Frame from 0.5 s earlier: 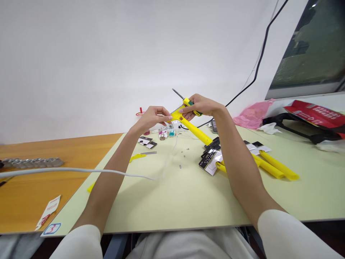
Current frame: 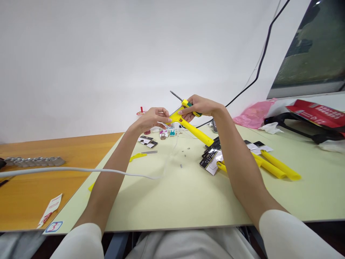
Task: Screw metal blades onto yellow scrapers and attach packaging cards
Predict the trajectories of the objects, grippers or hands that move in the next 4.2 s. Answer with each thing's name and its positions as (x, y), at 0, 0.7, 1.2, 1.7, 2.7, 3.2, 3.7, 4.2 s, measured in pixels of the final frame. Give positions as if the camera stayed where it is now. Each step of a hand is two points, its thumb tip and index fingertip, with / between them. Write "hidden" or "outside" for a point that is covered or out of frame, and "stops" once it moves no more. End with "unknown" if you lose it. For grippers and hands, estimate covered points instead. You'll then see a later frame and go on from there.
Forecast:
yellow scraper with metal blade: (190, 127) (191, 129) (196, 125) (197, 124) (179, 130) (167, 132) stops
green and yellow screwdriver: (185, 104) (185, 106) (193, 101) (193, 101) (178, 110) (170, 113) stops
left hand: (174, 122)/(168, 118) (176, 126)/(173, 119) (174, 145)/(177, 139) (179, 167)/(182, 164) (162, 119)/(159, 118) (167, 121)/(163, 120) stops
right hand: (177, 115)/(180, 116) (177, 118)/(180, 118) (185, 114)/(186, 113) (185, 113)/(187, 112) (170, 121)/(172, 120) (161, 118)/(164, 120) stops

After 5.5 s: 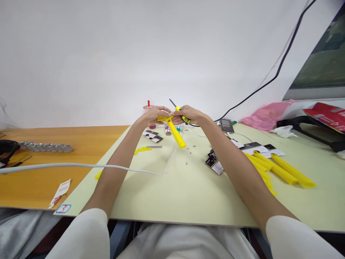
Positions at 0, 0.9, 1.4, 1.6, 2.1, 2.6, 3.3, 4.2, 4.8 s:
yellow scraper with metal blade: (173, 129) (174, 126) (175, 116) (176, 115) (175, 109) (172, 108) (173, 102) (173, 94) (172, 91)
green and yellow screwdriver: (178, 110) (180, 107) (186, 96) (187, 93) (190, 86) (189, 90) (193, 89) (195, 83) (201, 80)
left hand: (174, 116)/(171, 113) (169, 114)/(169, 110) (172, 104)/(170, 99) (173, 101)/(170, 97) (170, 92)/(167, 86) (169, 92)/(169, 93) (176, 106)/(179, 89) (171, 103)/(182, 84) (167, 101)/(183, 86)
right hand: (169, 115)/(172, 117) (170, 113)/(174, 113) (174, 102)/(176, 103) (174, 100)/(177, 101) (174, 90)/(179, 94) (173, 89)/(180, 92) (177, 88)/(185, 90) (181, 73)/(184, 86) (183, 85)/(188, 89)

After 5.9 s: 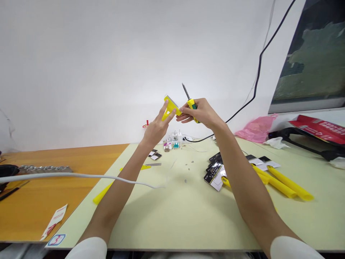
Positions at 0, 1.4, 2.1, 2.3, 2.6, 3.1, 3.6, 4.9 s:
yellow scraper with metal blade: (168, 112) (159, 164) (159, 165) (160, 165) (160, 164) (160, 166) stops
green and yellow screwdriver: (191, 103) (191, 148) (191, 153) (191, 153) (190, 151) (184, 141) (173, 138) (174, 140)
small metal screw: (189, 170) (189, 170) (189, 170) (189, 170) (188, 169) (176, 155) (164, 151) (166, 154)
left hand: (164, 122)/(177, 109) (157, 169)/(166, 147) (163, 166)/(166, 145) (163, 166)/(166, 146) (163, 164)/(164, 146) (164, 164)/(164, 151) (166, 165)/(166, 152) (166, 165)/(166, 153)
right hand: (177, 109)/(181, 112) (190, 149)/(191, 145) (191, 154)/(191, 150) (190, 154)/(190, 150) (189, 152)/(190, 148) (182, 140)/(185, 138) (172, 139)/(174, 137) (174, 140)/(175, 139)

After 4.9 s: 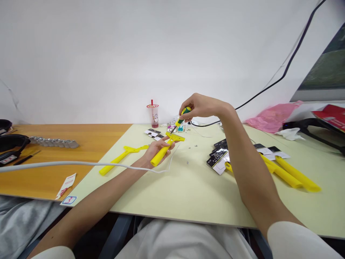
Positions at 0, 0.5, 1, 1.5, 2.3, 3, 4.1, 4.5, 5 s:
green and yellow screwdriver: (181, 120) (180, 121) (180, 121) (173, 122) stops
right hand: (180, 121)/(182, 119) (180, 122)/(181, 120) (179, 121)/(181, 120) (170, 121)/(172, 117) (166, 121)/(167, 118) (169, 119)/(171, 115) (167, 119)/(171, 115) (167, 120)/(170, 114) (167, 122)/(168, 114)

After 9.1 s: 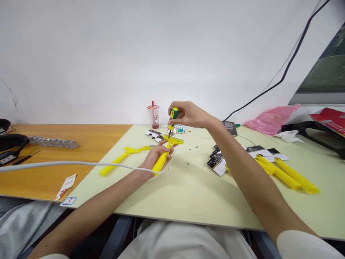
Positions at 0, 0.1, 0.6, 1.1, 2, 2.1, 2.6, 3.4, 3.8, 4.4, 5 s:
green and yellow screwdriver: (172, 123) (172, 123) (172, 122) (174, 121) (192, 131) (193, 133) (194, 134) (192, 127) (187, 123) (183, 126) (183, 127)
small metal screw: (190, 149) (190, 149) (190, 149) (190, 149) (190, 149) (190, 149) (192, 149) (187, 142) (179, 139) (177, 142) hidden
right hand: (168, 124)/(171, 117) (168, 124)/(171, 117) (168, 117)/(166, 111) (172, 119)/(171, 115) (189, 130)/(189, 126) (191, 133)/(191, 129) (194, 133)/(192, 130) (193, 125)/(192, 121) (189, 118)/(189, 115) (184, 124)/(183, 120) (183, 125)/(182, 121)

